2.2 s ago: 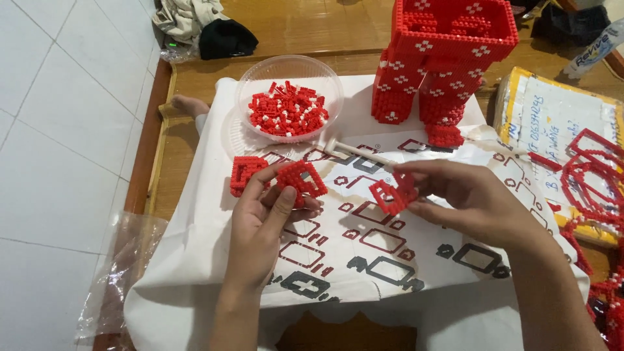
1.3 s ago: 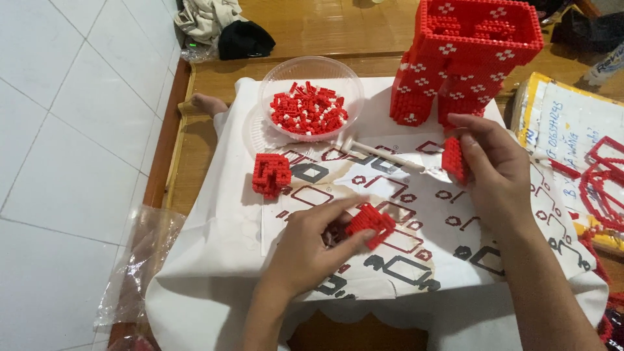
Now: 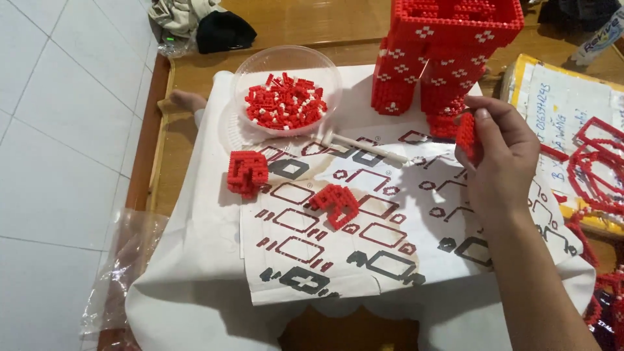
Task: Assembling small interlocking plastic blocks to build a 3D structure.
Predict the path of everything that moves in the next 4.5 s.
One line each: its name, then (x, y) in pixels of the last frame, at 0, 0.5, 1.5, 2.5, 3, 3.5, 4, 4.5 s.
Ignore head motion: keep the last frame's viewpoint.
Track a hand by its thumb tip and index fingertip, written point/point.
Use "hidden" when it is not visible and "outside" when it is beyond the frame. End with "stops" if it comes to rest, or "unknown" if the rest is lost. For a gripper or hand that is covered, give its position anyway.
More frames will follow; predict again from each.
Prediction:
angled red block assembly with open frame: (335, 205) (335, 205) (322, 189) (313, 177) (295, 176) (294, 171) (291, 173) (297, 173)
flat red block piece with holes: (468, 137) (432, 151) (389, 189) stops
small box-shaped red block piece: (444, 127) (445, 127) (448, 129) (452, 117) (438, 127) (428, 128) (421, 143) (422, 144)
right hand: (481, 114)/(472, 100) (440, 131)/(441, 117) (429, 139)/(457, 115) (477, 121)/(459, 99) (431, 152)/(445, 116) (426, 167)/(432, 122) (421, 167)/(426, 113) (424, 164)/(423, 111)

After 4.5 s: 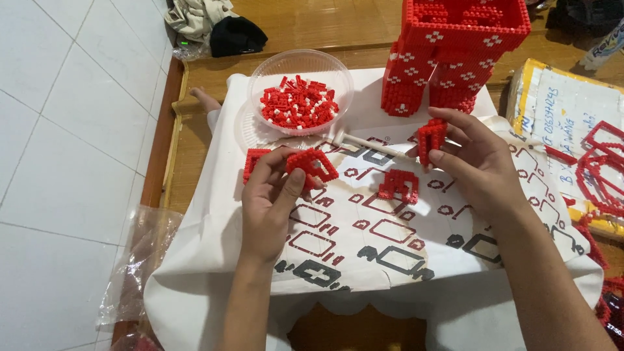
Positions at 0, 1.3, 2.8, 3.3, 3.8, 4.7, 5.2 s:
angled red block assembly with open frame: (311, 168) (316, 169) stops
small box-shaped red block piece: (431, 141) (416, 145) (419, 149) (417, 151) (413, 149) (417, 147) (424, 141)
left hand: (300, 173)/(298, 149) (306, 172)/(304, 152) (313, 178)/(310, 159) (313, 179)/(310, 161) (312, 178)/(309, 160) (309, 175)/(308, 159) (309, 174)/(308, 159)
right hand: (433, 160)/(432, 110) (429, 165)/(423, 118) (420, 176)/(421, 125) (417, 175)/(420, 128) (414, 180)/(415, 124) (419, 172)/(421, 122) (425, 167)/(429, 115)

